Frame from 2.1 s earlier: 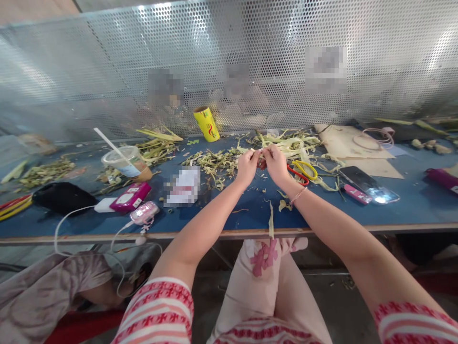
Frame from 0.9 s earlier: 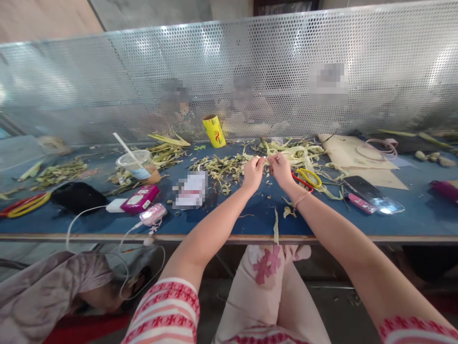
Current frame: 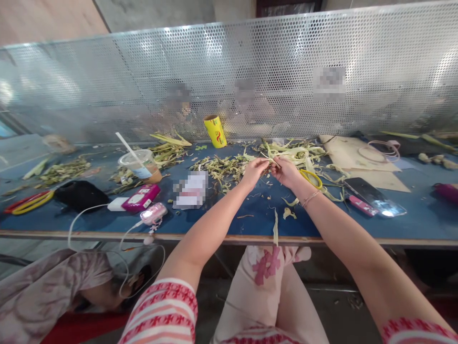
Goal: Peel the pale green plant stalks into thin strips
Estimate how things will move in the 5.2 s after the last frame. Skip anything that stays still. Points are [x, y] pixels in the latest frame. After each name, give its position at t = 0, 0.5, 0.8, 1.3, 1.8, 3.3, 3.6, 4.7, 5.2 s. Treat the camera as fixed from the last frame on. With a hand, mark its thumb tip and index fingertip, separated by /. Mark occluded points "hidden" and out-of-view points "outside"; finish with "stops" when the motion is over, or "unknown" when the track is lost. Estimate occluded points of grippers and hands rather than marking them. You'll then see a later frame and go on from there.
small thin pale green stalk piece: [271, 161] [270, 162] [267, 161] [262, 159] [261, 159] [263, 161] [262, 163] [258, 154] [259, 156]
left hand: [268, 162]/[270, 163] [268, 165]/[269, 161] [265, 163]/[266, 160] [258, 161]/[262, 159] [261, 162]/[262, 160] [263, 162]/[264, 163] [263, 168]/[266, 167] [264, 156]/[262, 155] [264, 155]/[262, 155]
right hand: [272, 157]/[275, 161] [269, 156]/[272, 160] [265, 159]/[270, 160] [263, 166]/[265, 161] [263, 165]/[266, 162] [266, 163]/[264, 154] [264, 165]/[259, 166] outside unknown

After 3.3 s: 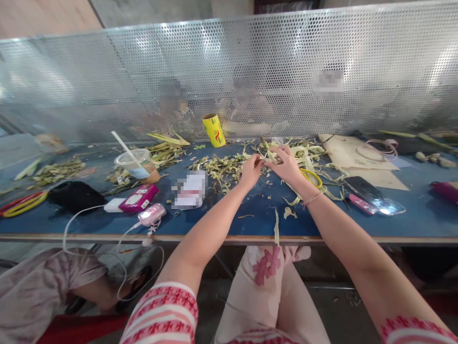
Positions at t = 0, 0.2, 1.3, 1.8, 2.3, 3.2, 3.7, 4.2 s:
right hand: [266, 163]/[264, 153] [264, 165]/[259, 166] outside unknown

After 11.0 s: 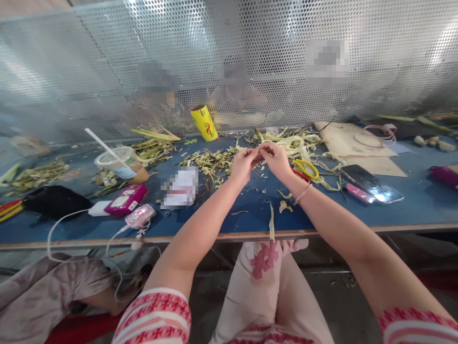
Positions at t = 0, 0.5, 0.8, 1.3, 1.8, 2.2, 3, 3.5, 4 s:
long wide pale green husk: hidden hidden hidden hidden hidden hidden hidden [310, 130] [268, 164]
left hand: [260, 149]/[258, 152] [258, 151]/[258, 152] [256, 151]/[257, 152] [255, 150]/[256, 153] [258, 152]/[258, 151] [262, 152]/[261, 150] [256, 160]/[255, 156] [262, 161]/[263, 162] [271, 160]/[268, 160]

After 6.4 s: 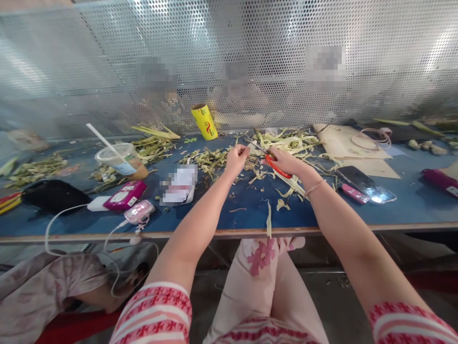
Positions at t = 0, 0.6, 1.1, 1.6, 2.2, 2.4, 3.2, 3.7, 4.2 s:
long wide pale green husk: [249, 150] [249, 150] [249, 149] [249, 160] [263, 177] stops
scissors with red and yellow handles: [273, 160] [271, 159] [275, 156] [303, 162] stops
left hand: [248, 148]/[248, 153] [249, 148]/[249, 153] [249, 145]/[249, 152] [249, 145]/[248, 148] [258, 152]/[257, 153] [259, 154]/[259, 154] [259, 152]/[257, 154] [263, 153]/[261, 154] [262, 153]/[261, 155]
right hand: [260, 161]/[265, 158] [259, 161]/[265, 158] [261, 156]/[268, 156] [274, 148]/[274, 144] [262, 156]/[260, 152] [260, 153]/[259, 152] [261, 155]/[259, 155] stops

